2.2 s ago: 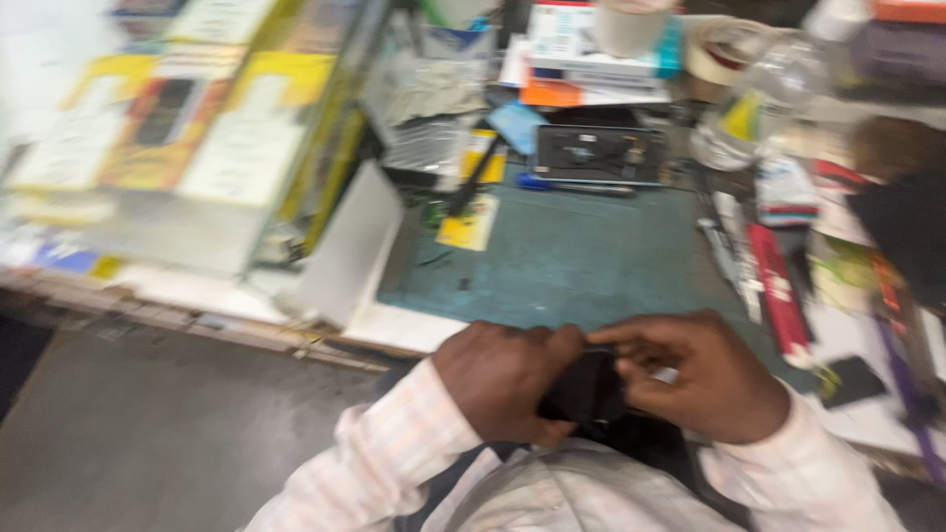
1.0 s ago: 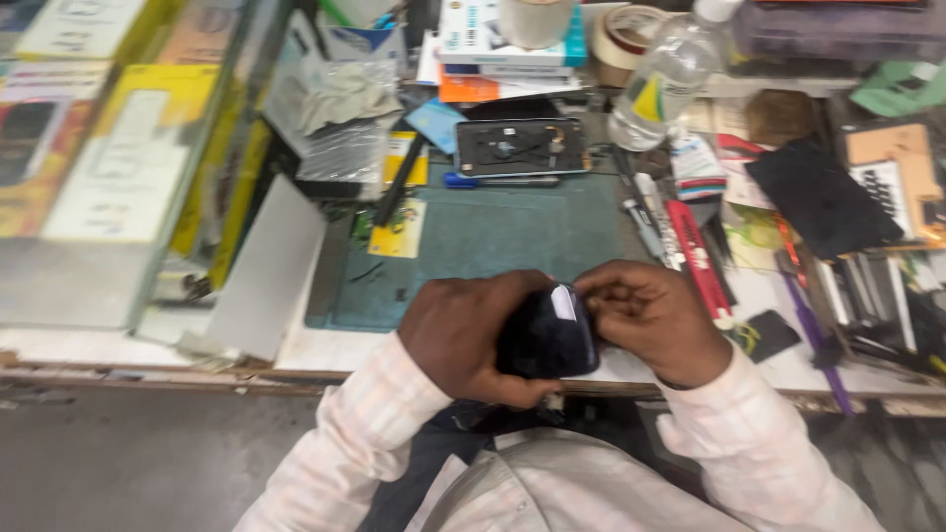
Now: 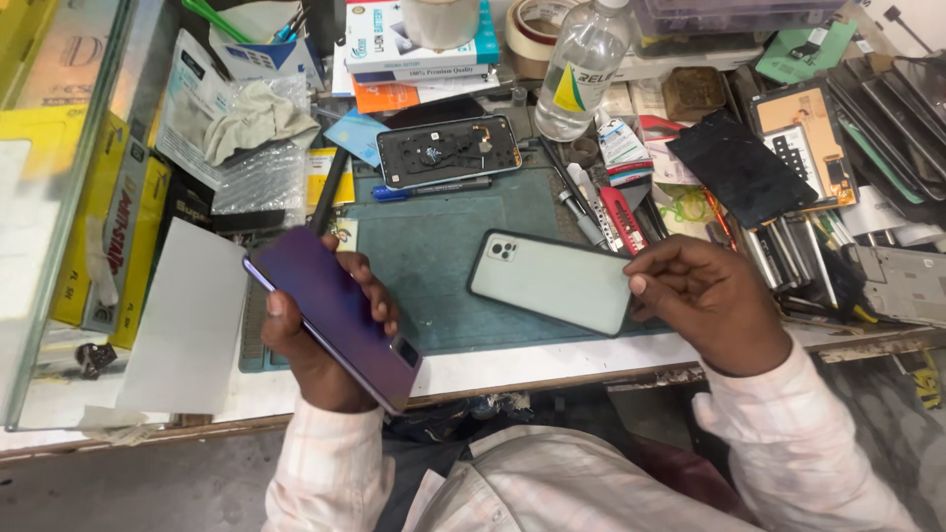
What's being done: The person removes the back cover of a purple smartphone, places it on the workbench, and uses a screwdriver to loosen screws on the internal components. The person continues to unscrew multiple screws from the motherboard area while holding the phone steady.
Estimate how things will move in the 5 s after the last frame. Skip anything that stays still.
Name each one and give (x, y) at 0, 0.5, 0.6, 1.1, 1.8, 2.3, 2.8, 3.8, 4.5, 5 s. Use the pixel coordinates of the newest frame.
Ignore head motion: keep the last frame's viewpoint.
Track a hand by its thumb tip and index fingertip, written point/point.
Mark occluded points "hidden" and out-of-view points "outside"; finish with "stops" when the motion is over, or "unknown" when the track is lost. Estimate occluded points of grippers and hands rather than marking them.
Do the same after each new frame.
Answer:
purple smartphone: (334, 318) (348, 338) (348, 340) (354, 336) (353, 334) (386, 316) (444, 347) (464, 302) (439, 284) (461, 264)
translucent phone case with black rim: (550, 282) (474, 167) (442, 149) (338, 133) (284, 173) (274, 176) stops
purple phone back cover with black inner side: (338, 315) (354, 334) (354, 336) (361, 334) (359, 331) hidden hidden (464, 302) (437, 281) (459, 263)
left hand: (276, 300)/(333, 247) (297, 310)/(349, 266) (299, 308)/(351, 265) (313, 302)/(358, 264) (309, 302)/(356, 259) (365, 267)/(379, 258) (459, 277)/(484, 275) (413, 308)/(400, 287) (384, 295)/(358, 270) (385, 296)/(366, 249)
right hand: (639, 288)/(635, 273) (550, 178)/(548, 153) (517, 154)/(515, 131) (402, 131)/(411, 115) (321, 214)/(325, 187) (420, 324)/(390, 233) (511, 301)/(493, 278) (518, 347)/(500, 259) unknown

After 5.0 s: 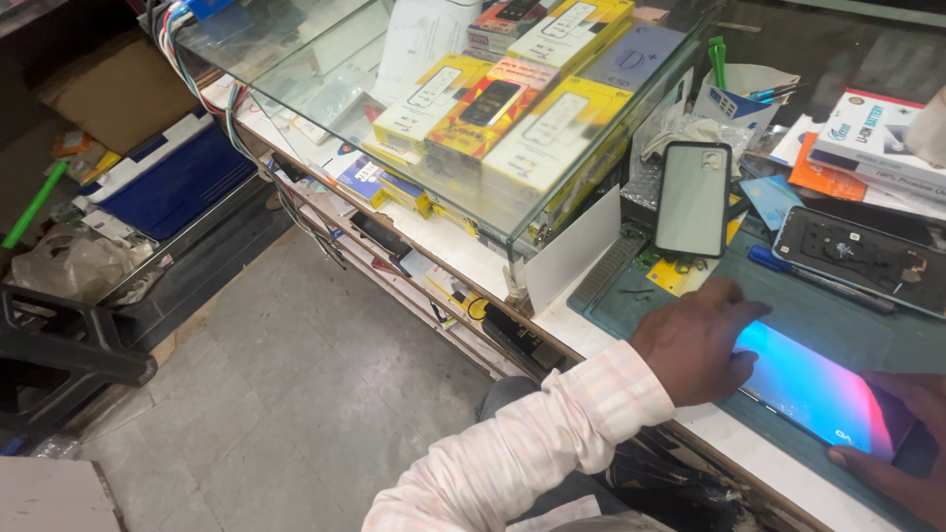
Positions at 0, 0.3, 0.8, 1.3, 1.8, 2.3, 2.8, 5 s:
purple smartphone: (817, 390) (820, 402) (821, 418) (831, 425) (829, 422) (837, 414) (825, 426) (825, 426)
purple phone back cover with black inner side: (817, 387) (820, 399) (819, 416) (833, 417) (837, 404) (840, 379) (877, 358) (823, 343)
left hand: (749, 360)/(761, 313) (756, 406)/(777, 346) (768, 431)/(785, 349) (772, 411)/(784, 335) (752, 342)/(764, 325) (743, 366)/(789, 317) (710, 352)/(769, 308) outside
right hand: (836, 453)/(869, 378) (841, 467)/(865, 387) (868, 492)/(882, 406) (886, 498)/(902, 420) (916, 482)/(908, 435) outside/(911, 428) outside unknown

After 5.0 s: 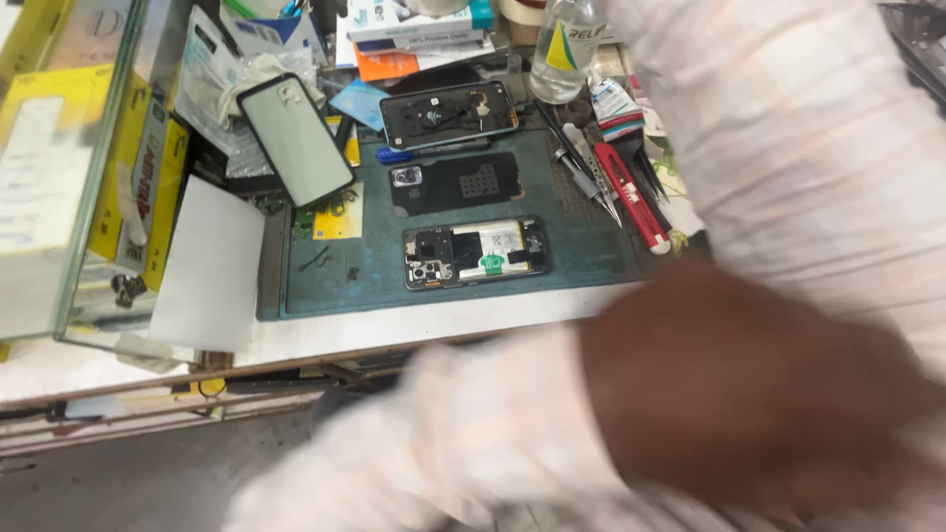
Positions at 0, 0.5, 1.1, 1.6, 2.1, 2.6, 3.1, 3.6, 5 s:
purple smartphone: (475, 253) (475, 253) (475, 253) (471, 254) (470, 247) (468, 245) (463, 239) stops
gray precision screwdriver: (579, 177) (579, 177) (579, 177) (572, 175) (595, 172) (563, 227) (512, 262) (486, 224) (471, 220)

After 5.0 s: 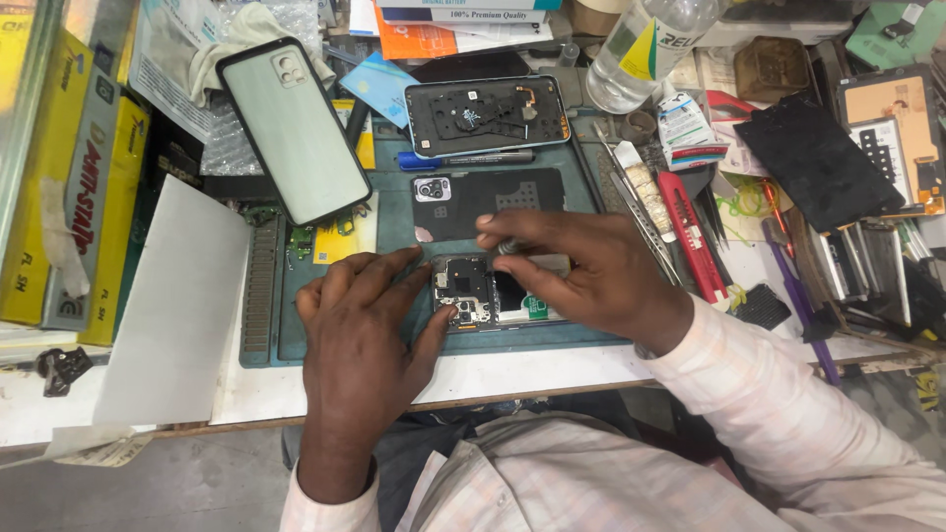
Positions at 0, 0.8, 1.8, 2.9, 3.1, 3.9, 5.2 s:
gray precision screwdriver: (503, 248) (500, 243) (500, 250) (490, 259) (480, 257) (539, 185) (560, 159)
right hand: (501, 275)/(487, 221) (523, 252)/(478, 199) (533, 256)/(477, 210) (518, 264)/(471, 210) (518, 264)/(472, 208) (530, 218)/(540, 118) (541, 173)/(539, 162)

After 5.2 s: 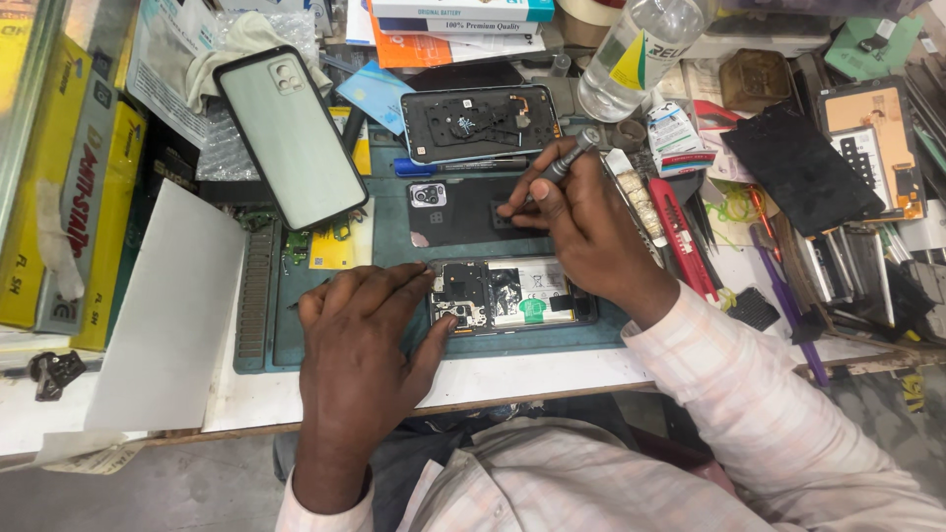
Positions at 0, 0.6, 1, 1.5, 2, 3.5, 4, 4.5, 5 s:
gray precision screwdriver: (559, 168) (510, 221) (503, 226) (503, 237) (509, 231) (496, 228) stops
right hand: (539, 182)/(537, 171) (503, 251)/(503, 176) (493, 253)/(495, 189) (480, 269)/(493, 204) (485, 266)/(496, 198) (518, 245)/(477, 178) (522, 242)/(478, 177) stops

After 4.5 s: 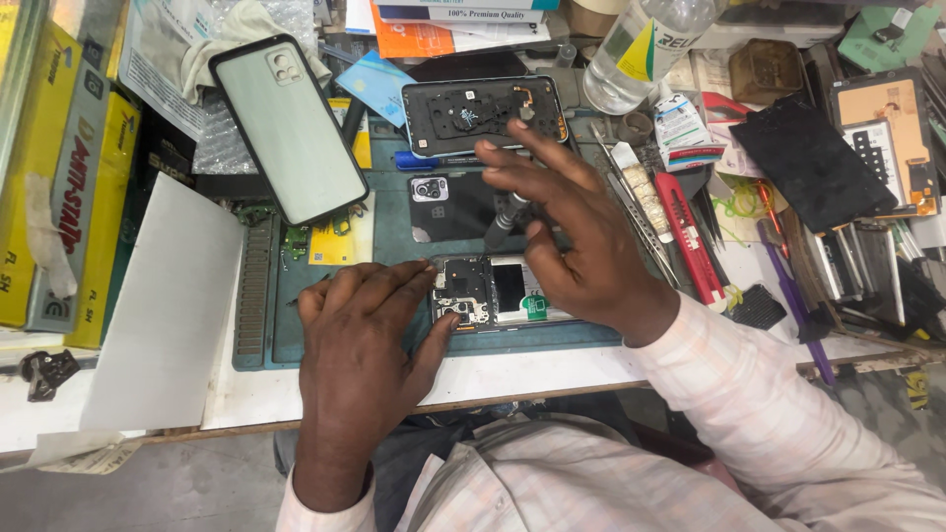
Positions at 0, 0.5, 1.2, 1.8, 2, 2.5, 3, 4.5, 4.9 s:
gray precision screwdriver: (504, 220) (505, 220) (502, 222) (528, 198) (547, 170) (561, 161) (569, 157) (496, 240) (497, 234)
left hand: (451, 320)/(430, 271) (451, 321)/(431, 273) (449, 320)/(428, 271) (452, 319)/(432, 272) (453, 321)/(432, 272) (454, 323)/(432, 273) (452, 323)/(434, 273) (468, 336)/(441, 276) (468, 337)/(441, 276)
right hand: (526, 230)/(489, 171) (530, 231)/(488, 171) (525, 242)/(487, 175) (528, 223)/(530, 130) (536, 201)/(560, 97) (543, 174)/(552, 152) (543, 177)/(555, 146) (498, 257)/(469, 200) (517, 244)/(478, 183)

